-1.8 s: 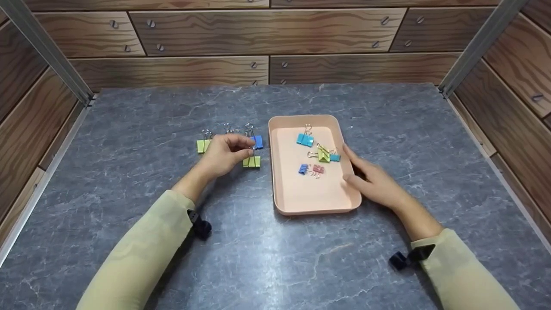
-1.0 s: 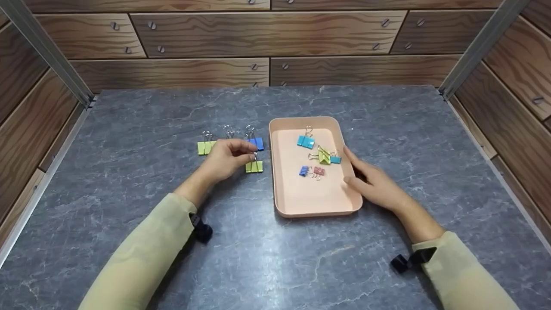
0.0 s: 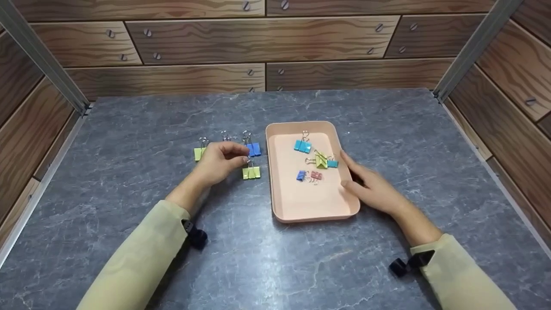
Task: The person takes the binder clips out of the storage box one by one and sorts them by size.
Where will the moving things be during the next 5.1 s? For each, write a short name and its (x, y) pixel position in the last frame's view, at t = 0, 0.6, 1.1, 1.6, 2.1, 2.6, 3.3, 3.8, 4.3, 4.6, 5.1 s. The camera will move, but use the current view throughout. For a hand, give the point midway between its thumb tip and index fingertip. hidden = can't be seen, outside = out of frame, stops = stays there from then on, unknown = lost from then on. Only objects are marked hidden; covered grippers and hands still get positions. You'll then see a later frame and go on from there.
medium teal binder clip: (302, 146) (302, 146) (302, 146) (302, 146) (302, 147) (303, 148) (307, 149) (302, 145) (294, 138) (283, 140) (259, 144)
left hand: (257, 160) (268, 152) (292, 144) (310, 135) (316, 135) (314, 142) (314, 144) (312, 138) (306, 132) (295, 132) (269, 136)

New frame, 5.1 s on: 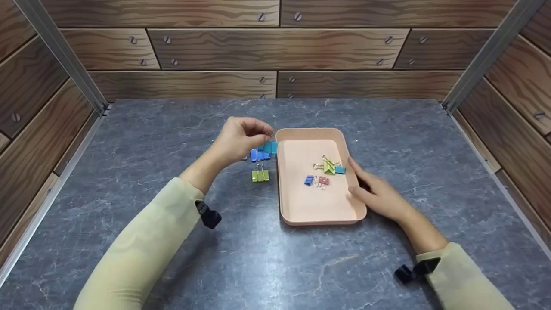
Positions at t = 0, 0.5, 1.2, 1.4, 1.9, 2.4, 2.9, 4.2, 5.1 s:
medium teal binder clip: (269, 148) (249, 155) (236, 169) (236, 172) stops
left hand: (279, 140) (260, 149) (248, 163) (248, 165) (247, 170) (248, 171) (245, 170) (280, 153) (327, 159)

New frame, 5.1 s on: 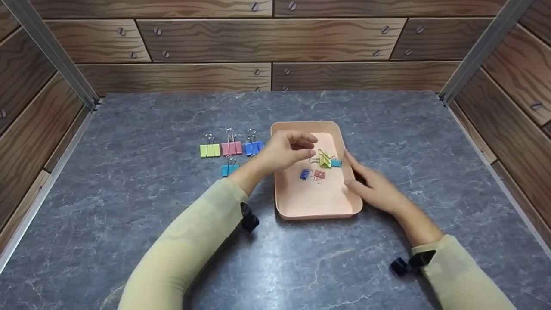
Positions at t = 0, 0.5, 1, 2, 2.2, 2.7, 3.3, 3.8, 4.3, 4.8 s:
medium yellow-green binder clip: (325, 160) (325, 160) (324, 161) (322, 160) (321, 159) (315, 149) (280, 139) (247, 143) (222, 150) (209, 161)
left hand: (323, 153) (327, 156) (327, 158) (327, 159) (326, 156) (320, 145) (287, 135) (254, 135) (230, 144) (218, 154)

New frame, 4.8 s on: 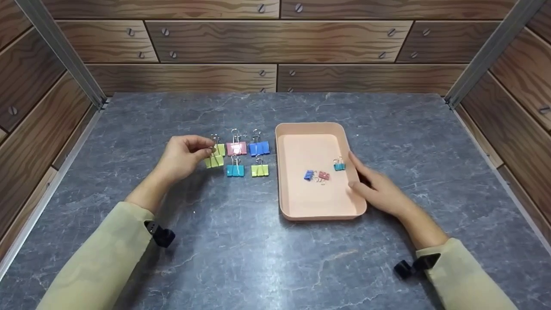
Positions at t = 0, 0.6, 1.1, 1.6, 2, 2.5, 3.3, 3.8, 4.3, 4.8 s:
left hand: (223, 154) (222, 160) (224, 162) (224, 162) (222, 159) (237, 144) (310, 157) (321, 167) (325, 174) (322, 179)

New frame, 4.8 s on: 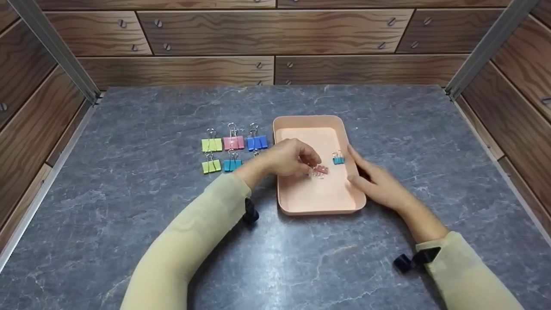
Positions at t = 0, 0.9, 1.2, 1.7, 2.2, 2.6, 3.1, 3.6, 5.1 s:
small blue binder clip: (307, 171) (307, 174) (309, 163) (283, 150) (257, 158) (253, 167) (255, 180) (258, 185) (261, 186)
left hand: (321, 173) (323, 169) (321, 159) (295, 145) (269, 153) (263, 163) (265, 175) (269, 181) (275, 165)

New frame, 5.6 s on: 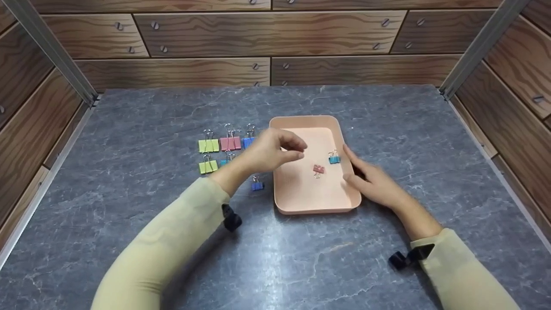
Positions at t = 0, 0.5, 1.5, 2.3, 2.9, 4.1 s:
small pink binder clip: (319, 169) (319, 169) (320, 169) (319, 169) (318, 169) (280, 158)
left hand: (312, 157) (330, 168) (329, 172) (329, 173) (329, 166) (289, 157)

